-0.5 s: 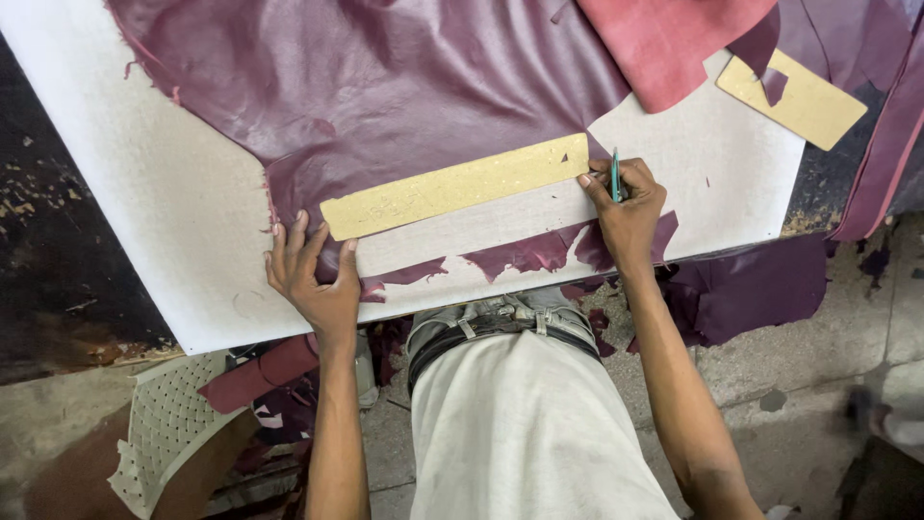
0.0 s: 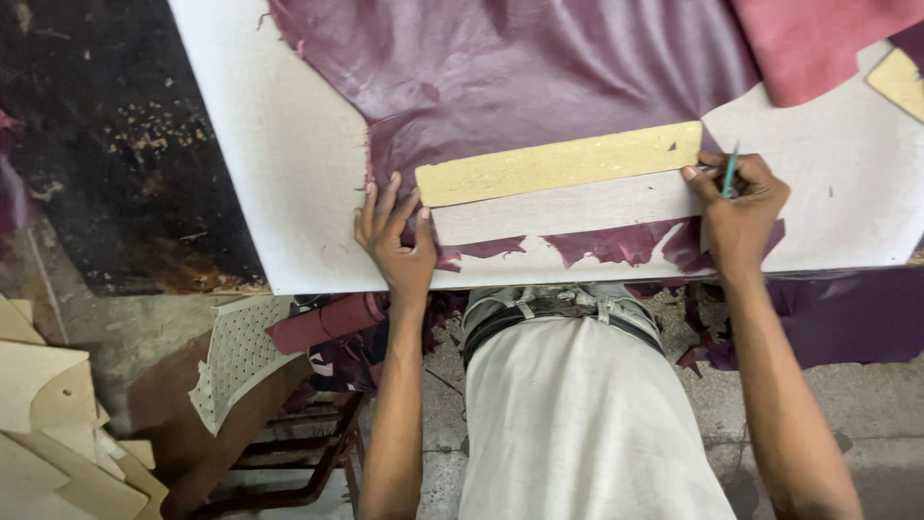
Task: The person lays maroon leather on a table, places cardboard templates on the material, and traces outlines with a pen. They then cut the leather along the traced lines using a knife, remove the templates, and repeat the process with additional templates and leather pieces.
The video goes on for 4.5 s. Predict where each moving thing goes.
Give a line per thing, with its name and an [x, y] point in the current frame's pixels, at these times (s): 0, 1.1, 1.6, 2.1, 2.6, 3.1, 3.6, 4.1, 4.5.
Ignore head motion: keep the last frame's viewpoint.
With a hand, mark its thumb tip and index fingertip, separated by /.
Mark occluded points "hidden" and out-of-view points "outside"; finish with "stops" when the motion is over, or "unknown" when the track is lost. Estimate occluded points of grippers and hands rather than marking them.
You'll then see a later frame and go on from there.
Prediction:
teal-handled knife: [731, 172] [676, 152] [710, 158] [681, 204] [439, 234] [487, 234] [534, 234] [534, 225] [714, 188]
left hand: [426, 213]/[418, 192] [528, 239]/[511, 189] [469, 234]/[490, 188] [433, 221]/[490, 186] [461, 163]/[536, 168] [506, 176]/[551, 167] [495, 167]/[564, 165] [554, 180]/[548, 159] [525, 177]/[553, 151]
right hand: [688, 170]/[702, 163] [605, 183]/[584, 150] [711, 172]/[714, 144] [680, 222]/[684, 194] [443, 238]/[442, 211] [431, 236]/[430, 210] [471, 252]/[445, 205] [473, 243]/[455, 220] [731, 207]/[719, 181]

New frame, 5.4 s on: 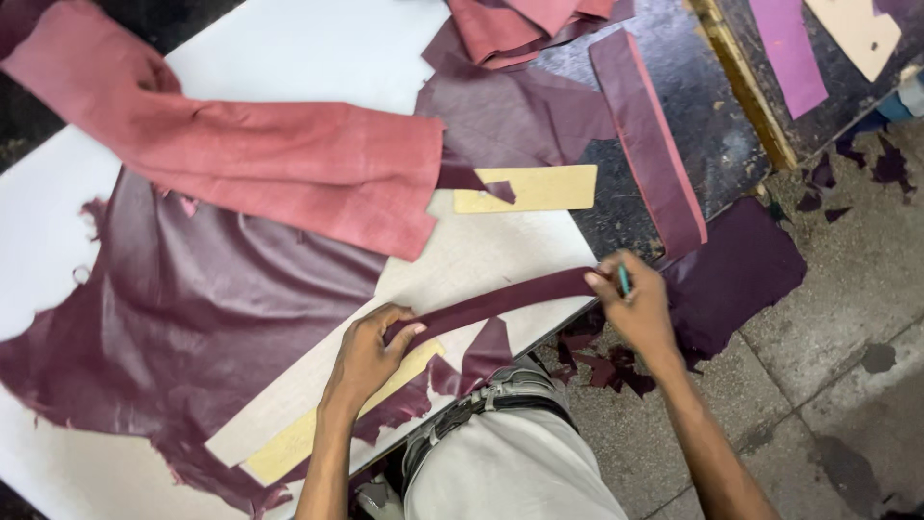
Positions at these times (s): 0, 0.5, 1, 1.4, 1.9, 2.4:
teal-handled knife: [624, 279] [707, 240] [694, 293] [696, 241] [691, 88] [474, 241]
maroon leather strip: [494, 302] [632, 146] [604, 201] [571, 149] outside outside
maroon leather strips with pink edge: [648, 143] [648, 143] [622, 199] [590, 138] outside outside
left hand: [426, 322]/[418, 310] [601, 77]/[620, 27] [640, 254]/[659, 263] [566, 31]/[570, 16] [221, 60]/[217, 51] [206, 493]/[185, 492]
right hand: [583, 279]/[591, 280] [666, 235]/[699, 236] [657, 262]/[654, 256] [647, 223]/[652, 201] [682, 41]/[687, 34] [483, 253]/[473, 234]

